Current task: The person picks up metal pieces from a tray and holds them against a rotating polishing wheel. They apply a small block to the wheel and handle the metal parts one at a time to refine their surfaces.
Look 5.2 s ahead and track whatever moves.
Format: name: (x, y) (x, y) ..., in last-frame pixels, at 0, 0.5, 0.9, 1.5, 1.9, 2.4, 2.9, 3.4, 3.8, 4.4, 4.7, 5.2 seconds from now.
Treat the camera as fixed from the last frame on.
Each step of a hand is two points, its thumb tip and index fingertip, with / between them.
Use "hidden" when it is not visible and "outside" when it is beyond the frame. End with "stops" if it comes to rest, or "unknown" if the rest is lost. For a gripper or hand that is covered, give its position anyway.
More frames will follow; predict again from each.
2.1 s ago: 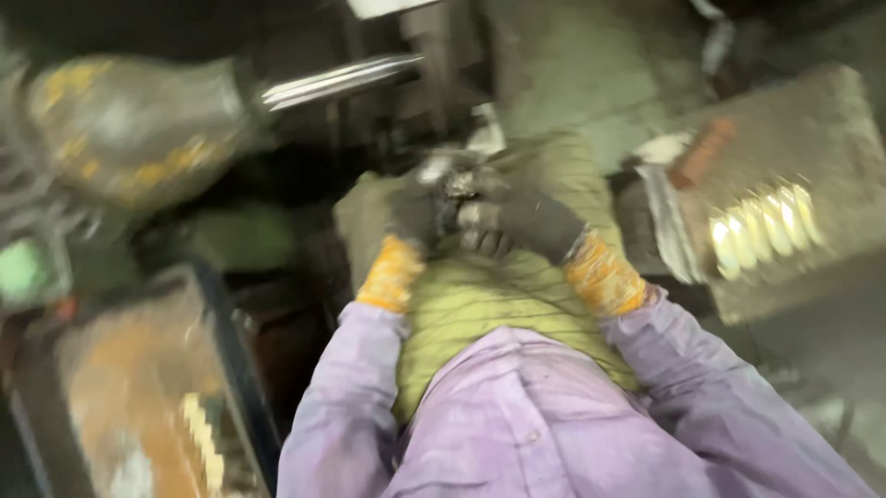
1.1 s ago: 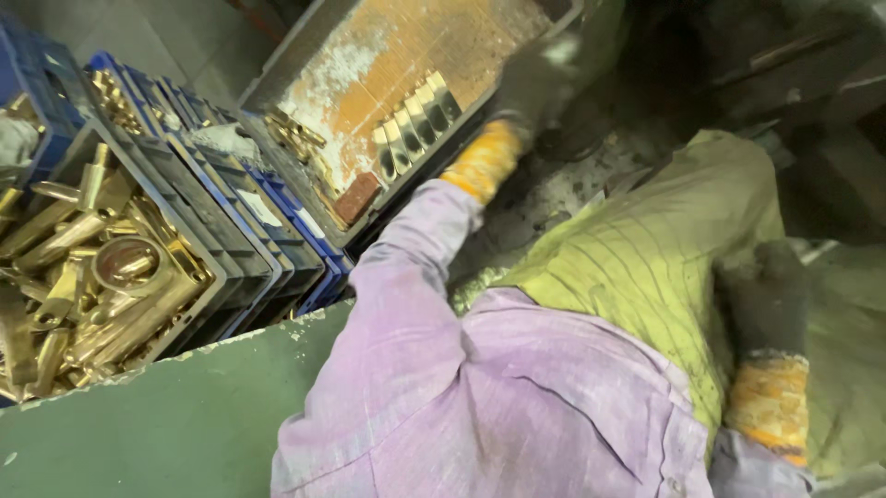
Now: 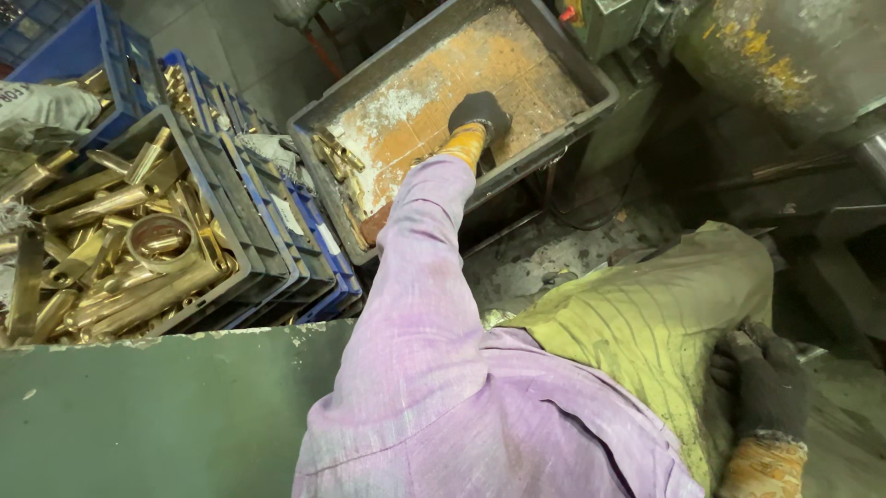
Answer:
brass lever handle: hidden hidden hidden hidden hidden (570, 107) outside outside outside outside outside outside
left hand: (505, 115)/(493, 110) (525, 105)/(505, 101) (517, 98)/(492, 100) (507, 115)/(502, 111) (521, 116)/(516, 111) (578, 121)/(564, 110) outside outside outside (874, 367)/(883, 386) (881, 368)/outside outside
right hand: (738, 337)/(741, 324) (741, 344)/(751, 330) (741, 348)/(744, 333) (744, 347)/(745, 330) (748, 344)/(746, 330) (757, 359)/(790, 339) (854, 421)/outside outside outside outside outside outside

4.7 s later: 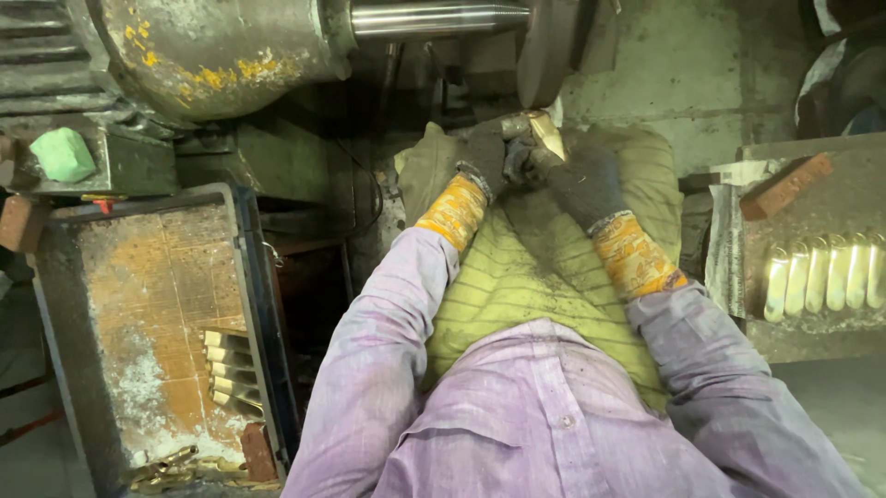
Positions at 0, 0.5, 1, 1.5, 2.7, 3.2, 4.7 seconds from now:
brass lever handle: (547, 136) (541, 135) (542, 131) (545, 133) (614, 128) (579, 150) (510, 129)
left hand: (512, 123)/(529, 127) (511, 125)/(527, 133) (522, 120)/(531, 136) (521, 116)/(534, 127) (531, 131)/(534, 134) (550, 189)/(537, 139) (488, 133)/(494, 125)
right hand: (536, 151)/(542, 138) (538, 149)/(545, 133) (538, 148)/(538, 145) (535, 148)/(540, 145) (611, 148)/(597, 132) (600, 146)/(588, 113) (512, 154)/(526, 140)

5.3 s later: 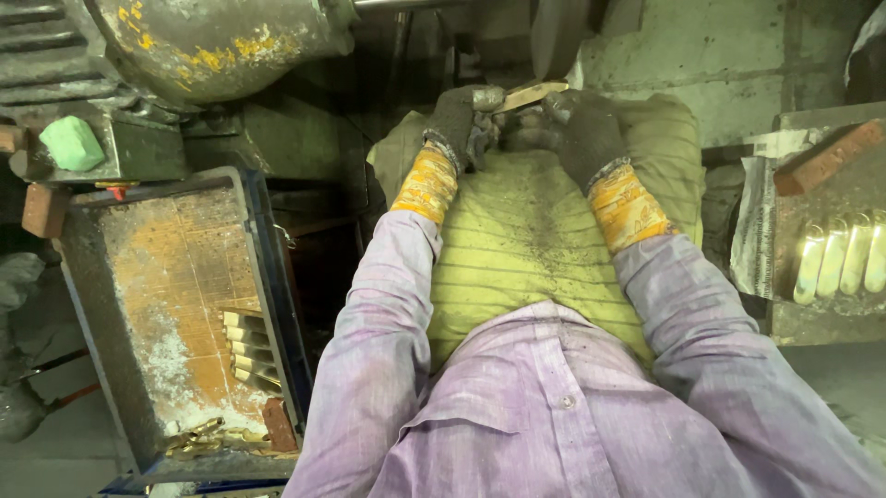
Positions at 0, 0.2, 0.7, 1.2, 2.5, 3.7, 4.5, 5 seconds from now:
brass lever handle: (527, 95) (529, 97) (530, 97) (542, 95) (541, 99) (531, 89) (544, 90) (560, 96)
long reddish-brown polishing compound bar: (829, 158) (829, 158) (829, 158) (829, 158) (855, 106) (575, 124) (827, 137) (836, 149)
left hand: (493, 91)/(500, 95) (496, 91)/(501, 96) (496, 93)/(502, 98) (504, 94)/(512, 93) (513, 109)/(517, 83) (503, 84)/(519, 71) (504, 86)/(518, 82) (531, 104)/(538, 73)
right hand: (532, 131)/(547, 108) (536, 131)/(554, 104) (547, 127)/(555, 107) (570, 103)/(561, 115) (839, 125)/(875, 113) (575, 116)/(569, 112) (768, 156)/(805, 154) (686, 97)/(717, 62)

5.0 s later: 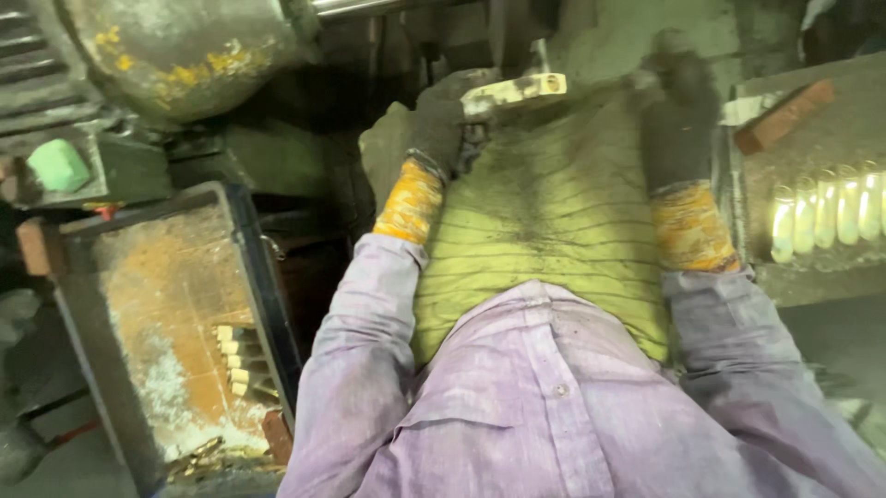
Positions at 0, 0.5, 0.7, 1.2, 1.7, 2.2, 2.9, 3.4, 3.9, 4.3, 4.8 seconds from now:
brass lever handle: (516, 91) (498, 110) (492, 102) (495, 84) (504, 82) (498, 83) (496, 85) (508, 84) (504, 89) (501, 87) (490, 89)
left hand: (489, 102)/(493, 72) (479, 145)/(469, 105) (483, 114)/(472, 78) (488, 94)/(480, 77) (498, 94)/(487, 86) (491, 94)/(483, 80) (490, 96)/(479, 81) (500, 96)/(489, 86) (499, 92)/(486, 91) (491, 96)/(487, 86) (470, 95)/(466, 87)
right hand: (636, 81)/(660, 45) (548, 84)/(526, 87) (514, 124)/(507, 113) (522, 96)/(509, 91) (529, 87)/(517, 79) (521, 91)/(511, 80) (521, 90)/(514, 87) (529, 92)/(521, 88) (528, 91)/(520, 86) (523, 89)/(519, 81) (534, 80)/(499, 109)

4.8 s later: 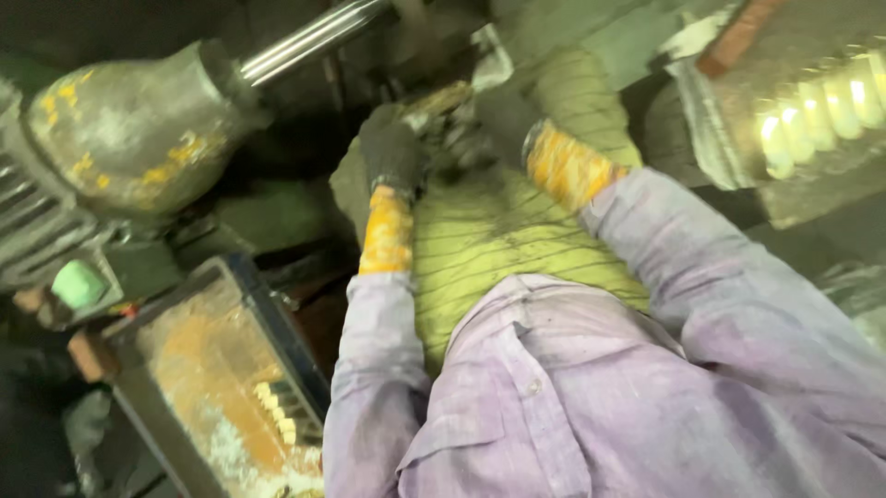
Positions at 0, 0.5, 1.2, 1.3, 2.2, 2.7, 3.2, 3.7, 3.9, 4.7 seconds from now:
brass lever handle: (435, 102) (503, 127) (473, 148) (463, 154) (468, 105) (456, 105) (468, 92) (460, 90) stops
left hand: (415, 115)/(411, 107) (507, 184)/(500, 148) (391, 130)/(381, 120) (419, 120)/(412, 117) (421, 89)/(445, 102) (417, 97)/(436, 102) (423, 72)/(456, 90) (422, 76)/(447, 82) (420, 74)/(442, 82) (421, 76)/(449, 87)
right hand: (476, 81)/(451, 118) (513, 124)/(485, 146) (474, 180)/(471, 182) (466, 186)/(465, 186) (471, 130)/(486, 104) (450, 130)/(461, 107) (458, 114)/(476, 82) (450, 108)/(463, 90) (448, 106)/(463, 90) (453, 104)/(480, 83)

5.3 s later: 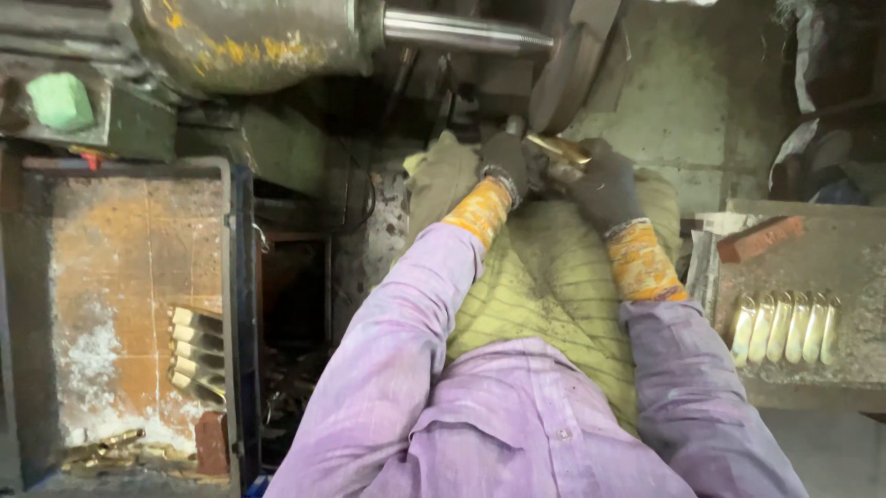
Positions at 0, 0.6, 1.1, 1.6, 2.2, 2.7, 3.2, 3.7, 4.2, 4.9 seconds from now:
brass lever handle: (558, 149) (554, 151) (557, 153) (559, 157) (556, 156) (547, 145) (565, 204) (589, 219) (578, 231) (573, 170)
left hand: (513, 117)/(531, 139) (523, 124)/(525, 137) (524, 117)/(528, 141) (527, 133)/(529, 134) (522, 119)/(535, 143) (512, 113)/(525, 136) (557, 142)/(566, 146) (489, 161)/(469, 140) (507, 155)/(496, 139) (542, 137)/(555, 145)
right hand: (553, 165)/(579, 144) (551, 168)/(577, 152) (554, 165)/(573, 152) (558, 168)/(577, 158) (553, 161)/(572, 149) (541, 145)/(559, 148) (547, 252)/(542, 235) (564, 276)/(566, 251) (564, 295)/(560, 265) (573, 199)/(591, 182)

